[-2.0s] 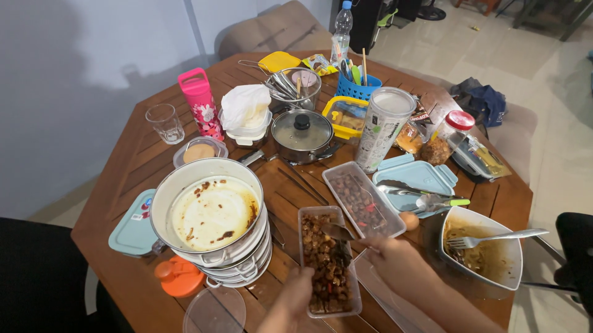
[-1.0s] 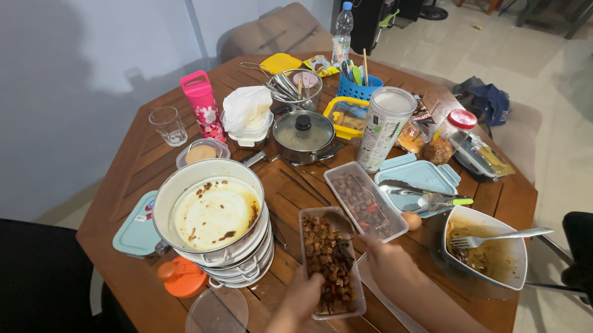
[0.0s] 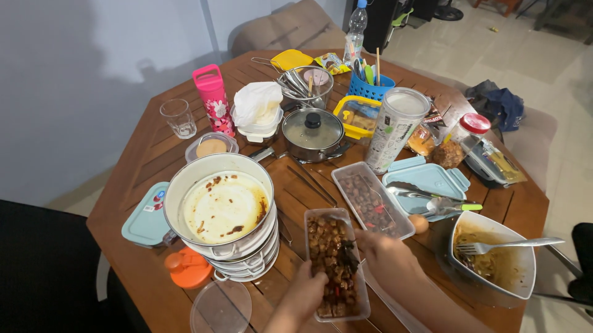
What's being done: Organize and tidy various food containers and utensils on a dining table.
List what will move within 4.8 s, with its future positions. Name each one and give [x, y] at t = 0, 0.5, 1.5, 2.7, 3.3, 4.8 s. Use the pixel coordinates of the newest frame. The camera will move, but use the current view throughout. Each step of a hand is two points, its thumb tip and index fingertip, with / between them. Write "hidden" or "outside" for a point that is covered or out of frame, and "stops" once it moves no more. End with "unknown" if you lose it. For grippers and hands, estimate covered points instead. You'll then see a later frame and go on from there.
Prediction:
clear rectangular container of brown diced food: [335, 265] [333, 266] [327, 259] [311, 262] [315, 251] [312, 252]
clear rectangular plastic lid: [403, 303] [403, 303] [403, 303] [403, 303] [403, 303] [415, 306]
large metal serving spoon: [354, 240] [365, 228] [481, 259] stops
left hand: [323, 275]/[322, 263] [327, 269]/[321, 253] [307, 288]/[305, 283] [296, 295]/[307, 287] [300, 291]/[308, 289] [298, 290]/[298, 280]
right hand: [365, 246]/[356, 235] [384, 250]/[378, 236] [521, 293]/[496, 293] [344, 300]/[343, 301] [342, 288]/[351, 292] [370, 294]/[374, 291]

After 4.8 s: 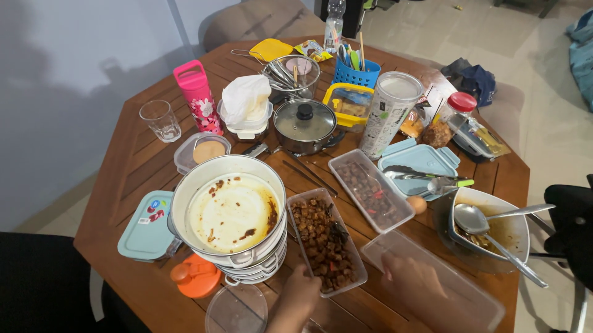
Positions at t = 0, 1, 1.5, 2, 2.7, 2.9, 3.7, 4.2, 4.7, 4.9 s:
clear rectangular container of brown diced food: [325, 242] [325, 249] [333, 254] [335, 251] [332, 247] stops
clear rectangular plastic lid: [433, 282] [370, 239] [337, 244] [335, 249] [333, 245] [334, 246] [330, 244] stops
left hand: [317, 280]/[313, 270] [322, 286]/[314, 280] [311, 259]/[316, 273] [317, 266]/[311, 267] [320, 280]/[315, 271] [318, 279]/[313, 270] [320, 281]/[313, 274] [320, 280]/[314, 273] [329, 294]/[321, 279] [328, 295]/[320, 281]
right hand: [388, 276]/[390, 272] [380, 216]/[375, 198] [348, 210]/[345, 202] [342, 217]/[348, 219] [337, 215]/[346, 221] [337, 217]/[346, 224] [363, 279]/[365, 274] stops

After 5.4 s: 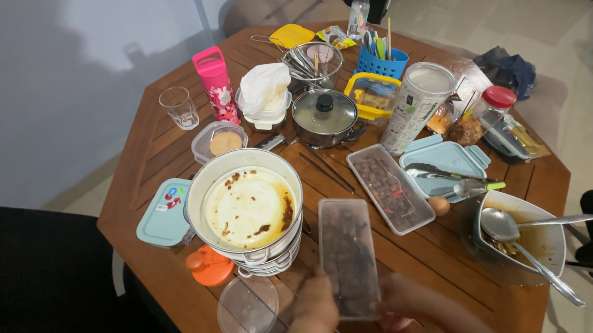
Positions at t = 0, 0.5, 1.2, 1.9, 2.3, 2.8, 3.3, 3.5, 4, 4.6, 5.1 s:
clear rectangular container of brown diced food: [348, 259] [353, 263] [362, 274] [362, 280] [367, 287] [368, 288] [361, 287] [355, 285] [346, 268] [347, 254] [350, 251]
clear rectangular plastic lid: [348, 257] [354, 262] [363, 272] [363, 278] [368, 286] [369, 287] [362, 286] [355, 283] [346, 266] [347, 252] [350, 249]
left hand: [323, 298]/[318, 271] [354, 321]/[312, 257] outside/[318, 256] [328, 313]/[322, 257] [328, 320]/[328, 261] [328, 324]/[329, 260] [330, 327]/[326, 259] outside/[323, 258] [350, 301]/[310, 264] [347, 288]/[329, 240] [341, 279]/[319, 250]
right hand: [373, 308]/[374, 303] [364, 286]/[367, 292] [403, 256]/[401, 257] [402, 262]/[390, 242] [387, 248]/[387, 244] [387, 245]/[384, 237] [372, 247]/[370, 244] [369, 245]/[362, 231] [369, 266]/[370, 277] [367, 248]/[371, 254] [377, 276]/[386, 285]

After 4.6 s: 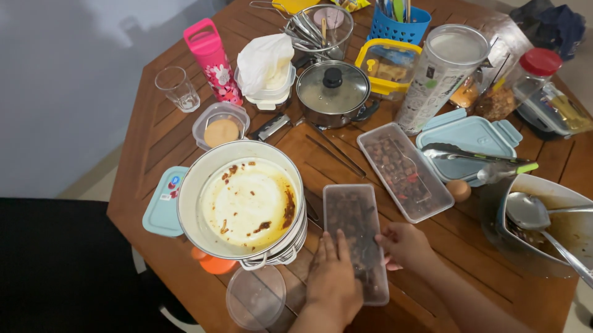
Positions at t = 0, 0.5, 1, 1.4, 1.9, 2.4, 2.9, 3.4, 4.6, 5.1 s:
clear rectangular container of brown diced food: [355, 244] [358, 240] [354, 244] [353, 241] [374, 224] [381, 208] [401, 207] [415, 208] [394, 207] [394, 207]
clear rectangular plastic lid: [355, 242] [358, 238] [354, 242] [353, 239] [374, 221] [380, 205] [399, 205] [413, 205] [398, 210] [398, 210]
left hand: [354, 282]/[335, 231] [347, 274]/[324, 242] [331, 279]/[327, 274] [332, 277]/[327, 278] [371, 278]/[359, 268] [394, 258]/[378, 252] [412, 254]/[398, 248] [419, 258]/[408, 246] [153, 272]/[158, 272] [162, 222]/[172, 227]
right hand: [377, 237]/[380, 243] [387, 267]/[396, 276] [384, 282]/[391, 293] [386, 283]/[392, 287] [429, 261]/[427, 263] [436, 272]/[414, 240] [516, 293]/[499, 281] [470, 264]/[455, 234] [201, 330]/[198, 303] [191, 289]/[190, 262]

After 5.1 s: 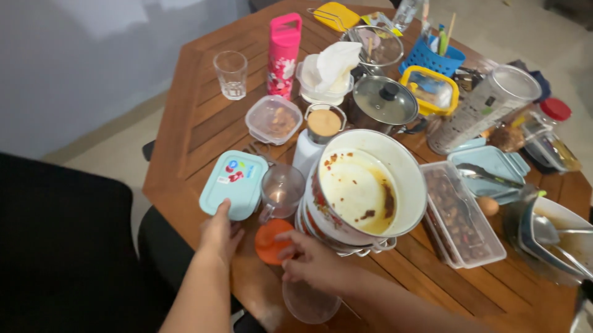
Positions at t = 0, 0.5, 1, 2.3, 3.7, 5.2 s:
mint-lidded food box with sticker: [233, 185] [216, 200] [231, 294] [511, 218] [483, 225] [464, 213]
left hand: [228, 202]/[229, 209] [214, 221]/[207, 227] [193, 308]/[194, 305] [499, 245]/[477, 258] [497, 249]/[453, 220] outside
right hand: [286, 267]/[276, 242] [290, 270]/[278, 251] [301, 259]/[282, 274] [547, 206]/[516, 204] [518, 229]/[483, 227] outside

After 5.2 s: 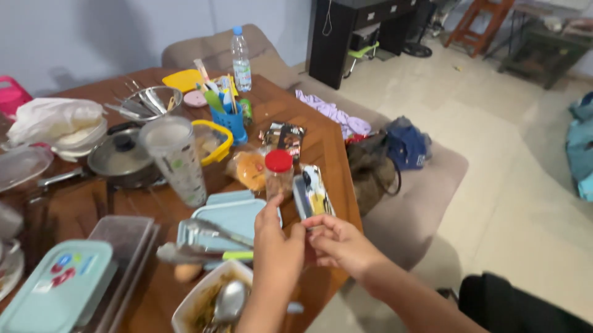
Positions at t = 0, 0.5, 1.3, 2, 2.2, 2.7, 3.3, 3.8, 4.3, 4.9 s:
blue plastic utensil basket: [230, 122] [230, 122] [230, 122] [230, 122] [218, 128] [212, 138] [214, 139] [216, 139] [219, 134] [235, 122]
metal strainer bowl with cutlery: [151, 106] [151, 106] [151, 106] [151, 106] [151, 106] [151, 106] [151, 106] [149, 111] [177, 104] [201, 80]
left hand: [296, 225]/[279, 197] [284, 177]/[264, 163] [317, 130]/[290, 127] [264, 105]/[241, 102] [249, 106]/[225, 102] [233, 118]/[226, 123] [233, 119]/[229, 124] [234, 118]/[231, 125] [229, 114]/[227, 119] [252, 103]/[244, 105]
right hand: [312, 240]/[304, 229] [291, 185]/[279, 182] [310, 139]/[302, 141] [260, 109]/[253, 112] [250, 108]/[239, 110] [231, 110]/[226, 114] [192, 113]/[180, 111] [181, 116]/[168, 111] [196, 105]/[195, 100] [221, 86]/[224, 80]

